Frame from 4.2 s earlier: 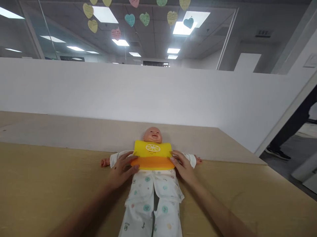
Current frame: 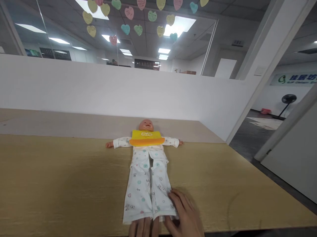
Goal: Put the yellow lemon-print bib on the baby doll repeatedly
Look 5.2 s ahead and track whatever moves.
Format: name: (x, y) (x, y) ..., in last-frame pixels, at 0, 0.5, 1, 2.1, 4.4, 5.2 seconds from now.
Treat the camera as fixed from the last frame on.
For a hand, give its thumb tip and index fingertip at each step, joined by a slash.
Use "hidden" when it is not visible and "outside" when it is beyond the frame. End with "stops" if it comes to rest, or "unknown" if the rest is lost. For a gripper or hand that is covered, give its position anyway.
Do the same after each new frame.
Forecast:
yellow lemon-print bib: (147, 138) (147, 138) (147, 138) (148, 147) (152, 189) (152, 191)
baby doll in white pajamas: (148, 157) (148, 157) (148, 157) (148, 157) (152, 173) (151, 172)
right hand: (171, 216)/(168, 195) (171, 219)/(167, 196) (176, 162)/(174, 164) (156, 126)/(153, 127) unknown

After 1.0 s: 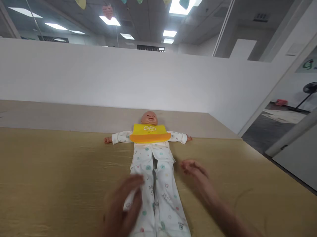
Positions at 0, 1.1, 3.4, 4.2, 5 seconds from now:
yellow lemon-print bib: (150, 134) (151, 141) (155, 193) stops
baby doll in white pajamas: (152, 157) (152, 157) (155, 175) (155, 175) (154, 171)
left hand: (136, 178)/(142, 172) (140, 119)/(143, 120) (144, 153)/(142, 148) (145, 159)/(146, 148) (144, 155)/(145, 148)
right hand: (186, 166)/(183, 166) (160, 119)/(157, 121) unknown

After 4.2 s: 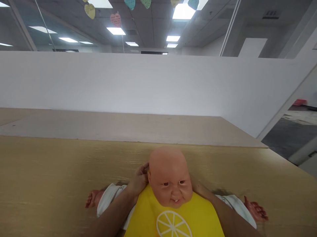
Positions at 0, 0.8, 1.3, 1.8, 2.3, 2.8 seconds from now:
baby doll in white pajamas: (171, 195) (171, 191) (170, 192) (169, 189) stops
left hand: (159, 175)/(159, 160) (158, 171)/(158, 161) (154, 172)/(159, 170) (154, 174)/(157, 178) (155, 174)/(158, 176) (149, 165)/(145, 154)

